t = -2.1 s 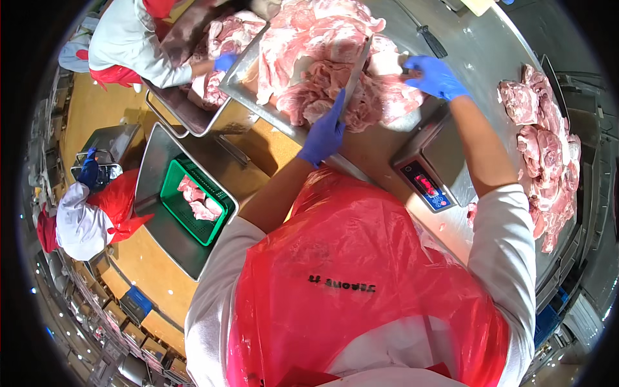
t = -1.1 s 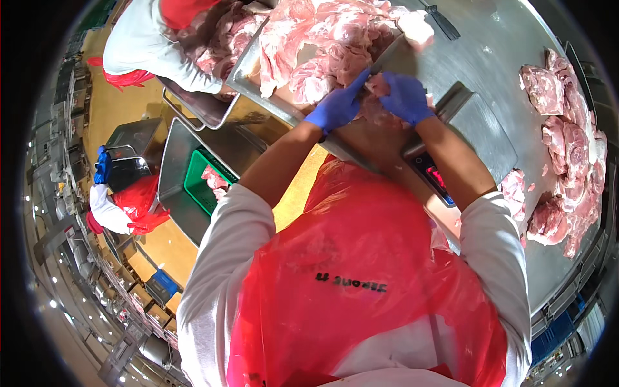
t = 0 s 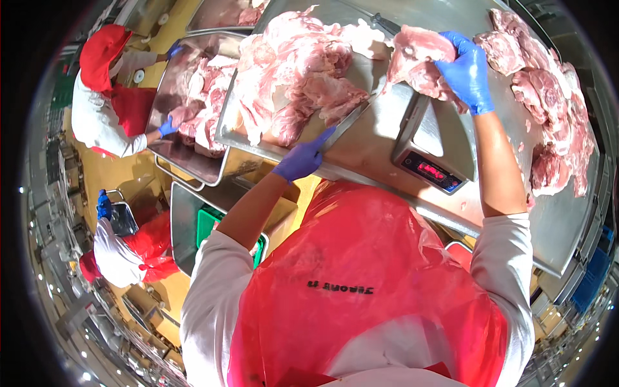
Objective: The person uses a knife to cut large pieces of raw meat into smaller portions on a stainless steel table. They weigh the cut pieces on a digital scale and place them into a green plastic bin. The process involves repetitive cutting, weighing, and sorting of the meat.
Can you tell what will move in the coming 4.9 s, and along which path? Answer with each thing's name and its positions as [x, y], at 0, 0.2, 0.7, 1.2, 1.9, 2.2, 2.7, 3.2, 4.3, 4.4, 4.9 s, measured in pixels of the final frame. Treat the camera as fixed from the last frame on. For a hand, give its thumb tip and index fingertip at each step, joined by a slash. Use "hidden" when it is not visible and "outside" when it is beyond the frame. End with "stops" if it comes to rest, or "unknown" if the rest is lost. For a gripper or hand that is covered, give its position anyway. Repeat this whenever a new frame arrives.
large black-handled knife: [340, 128] [366, 106] [348, 131] [329, 127] [336, 108] [340, 123] [341, 113] [269, 134] [253, 114] [255, 113] [262, 106]
flat cut of raw meat: [422, 62] [399, 84] [510, 87] [448, 112] [469, 132] [470, 125] [430, 139] hidden hidden hidden hidden
long ragged piece of raw meat: [334, 97] [334, 97] [334, 97] [334, 97] [334, 97] [334, 97] [334, 97] [334, 97] [418, 1] outside [407, 12]
left hand: [323, 150]/[333, 123] [361, 120]/[368, 97] [325, 153]/[338, 128] [323, 151]/[325, 120] [334, 155]/[318, 112] [344, 167]/[320, 125] [337, 160]/[324, 125] [291, 168]/[280, 154] [277, 142]/[271, 135] [277, 143]/[271, 134] [284, 143]/[275, 131]
right hand: [434, 57]/[435, 40] [411, 86]/[408, 69] [535, 90]/[540, 73] [453, 102]/[447, 82] [526, 135]/[529, 114] [495, 135]/[497, 113] [454, 142]/[446, 128] unknown

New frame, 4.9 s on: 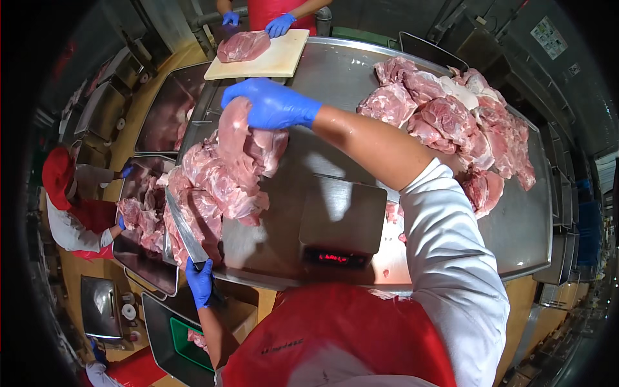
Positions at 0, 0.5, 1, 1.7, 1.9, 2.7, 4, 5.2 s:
large black-handled knife: [187, 234] [190, 253] [196, 251] [195, 274] [198, 279] [196, 282] [180, 207] [291, 169]
long ragged piece of raw meat: [250, 137] [422, 26] [391, 78] [143, 138] [140, 149] hidden hidden hidden
large thick chunk of raw meat: hidden hidden [196, 233] [196, 233] [196, 233] [196, 233] [227, 231] [344, 206]
left hand: [209, 261]/[201, 253] [211, 273]/[203, 267] [219, 279]/[213, 270] [218, 301]/[215, 297] [215, 306]/[213, 303] [208, 304]/[208, 304] [195, 236]/[195, 214] [300, 202]/[301, 188]
right hand: [243, 119]/[228, 105] [431, 3]/outside [416, 32]/[408, 20] [135, 107]/[131, 103] [127, 123]/[126, 119] [124, 202]/[124, 202] [228, 249]/[226, 233] [325, 232]/[320, 224]

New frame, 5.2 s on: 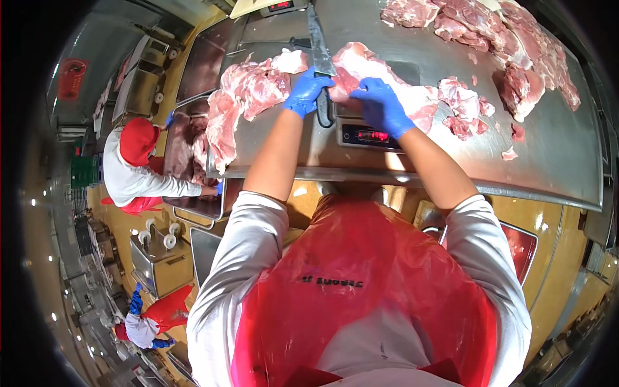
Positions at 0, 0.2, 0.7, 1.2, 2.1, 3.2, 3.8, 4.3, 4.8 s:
large black-handled knife: [320, 53] [312, 59] [334, 69] [364, 58] [345, 59] [233, 125] [283, 112] [276, 133] [296, 120]
large thick chunk of raw meat: [377, 82] [372, 92] [388, 105] [402, 98] [413, 85] [284, 122] [311, 132] [294, 131] [293, 127]
left hand: [333, 82]/[333, 71] [326, 87]/[324, 77] [347, 91]/[349, 79] [365, 86]/[367, 75] [350, 93]/[352, 83] [249, 151]/[248, 140] [282, 138]/[284, 129] [263, 168]/[263, 146] [285, 153]/[289, 127]
right hand: [361, 106]/[354, 97] [413, 107]/[424, 84] [422, 115]/[436, 103] [437, 125]/[434, 119] [427, 108]/[438, 85] [290, 116]/[286, 116] [325, 138]/[338, 121] [313, 135]/[324, 119] [315, 136]/[324, 128]

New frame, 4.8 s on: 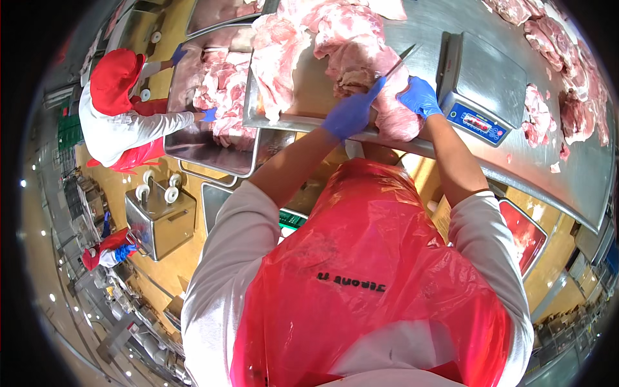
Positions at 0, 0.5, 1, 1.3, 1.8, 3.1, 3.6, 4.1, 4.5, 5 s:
large black-handled knife: [389, 74] [371, 89] [363, 98] [350, 100] [350, 85] [340, 56] [348, 50] [355, 56] [446, 33] [425, 12]
large thick chunk of raw meat: [366, 75] [354, 72] [357, 79] [357, 79] [357, 79] [357, 79] [357, 79] [371, 95] [472, 74] [506, 79]
small fatty cut of raw meat: hidden [391, 110] [405, 94] [485, 33] [496, 86] [519, 89] [539, 127] stops
left hand: [366, 109]/[379, 79] [342, 124]/[357, 97] [336, 116]/[359, 96] [310, 123]/[330, 101] [319, 126]/[323, 91] [343, 94]/[335, 74] [340, 88]/[342, 73] [349, 93]/[352, 84] [450, 63]/[448, 56] [428, 45]/[420, 29]
right hand: [398, 95]/[405, 87] [397, 87]/[397, 77] [418, 76]/[419, 66] [511, 51]/[511, 49] [511, 89]/[515, 85] [525, 100]/[527, 84] [550, 114]/[558, 114] [383, 97]/[386, 85] [488, 78]/[491, 64] [537, 110]/[536, 101]

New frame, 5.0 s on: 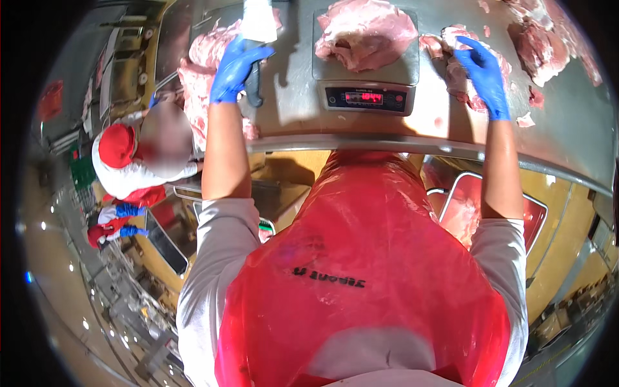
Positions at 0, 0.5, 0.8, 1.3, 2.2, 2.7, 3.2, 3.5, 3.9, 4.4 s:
large black-handled knife: [258, 24] [258, 81] [357, 53] [380, 28] [377, 67] [384, 57] [292, 53] [295, 52] [313, 14] outside
large thick chunk of raw meat: [365, 34] [365, 34] [365, 34] [354, 38] [357, 38] [353, 39] [353, 39] [353, 39] [360, 30] [352, 39]
small raw meat trimming: hidden hidden hidden hidden [396, 46] [408, 42] [483, 59] hidden hidden hidden
left hand: [270, 52]/[268, 38] [277, 120]/[272, 104] [356, 79]/[350, 62] [375, 66]/[368, 28] [363, 108]/[367, 71] [356, 92]/[372, 59] [313, 81]/[285, 49] [315, 78]/[312, 73] [324, 42]/[322, 30] [319, 21]/[316, 8]
right hand: [454, 51]/[455, 40] [413, 32]/[407, 18] [401, 50]/[404, 41] [388, 54]/[390, 33] [398, 49]/[398, 38] [421, 41]/[424, 33] [495, 58]/[497, 47] [453, 26]/[449, 10] [401, 52]/[395, 43] [385, 58]/[384, 48]

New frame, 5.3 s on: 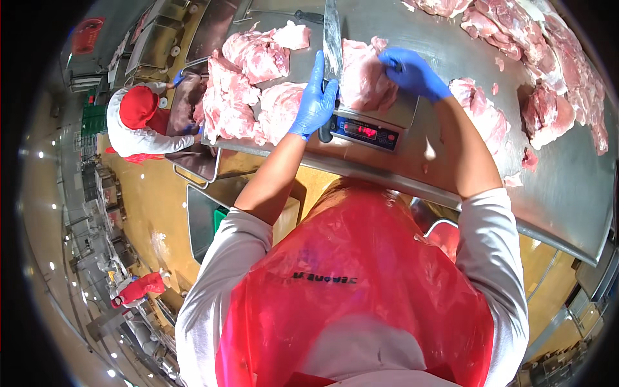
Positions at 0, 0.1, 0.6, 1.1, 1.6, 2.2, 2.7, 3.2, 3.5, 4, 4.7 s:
large black-handled knife: [333, 53] [329, 50] [372, 55] [359, 105] [380, 97] [369, 102] [376, 99] [344, 115] [294, 99] [268, 100] [377, 64]
large thick chunk of raw meat: [366, 75] [364, 76] [369, 72] [368, 71] [376, 73] [376, 73] [376, 73] [376, 73] [376, 73] [376, 79] [351, 79]
thin strip of raw meat: hidden hidden hidden [392, 92] [406, 96] [439, 106] [434, 124] [502, 125] [491, 132] hidden hidden
left hand: [336, 81]/[320, 53] [330, 74]/[317, 46] [360, 83]/[359, 48] [326, 135]/[344, 108] [338, 117]/[364, 97] [326, 117]/[351, 100] [347, 123]/[363, 94] [303, 129]/[324, 110] [270, 141]/[270, 107] [265, 145]/[251, 110] [361, 96]/[361, 61]
right hand: [390, 71]/[382, 55] [393, 71]/[383, 53] [391, 89]/[391, 77] [402, 92]/[403, 81] [418, 98]/[419, 89] [460, 113]/[462, 106] [439, 135]/[440, 125] [511, 125]/[512, 116] [504, 126]/[508, 103] [422, 77]/[422, 49] [383, 97]/[385, 85]

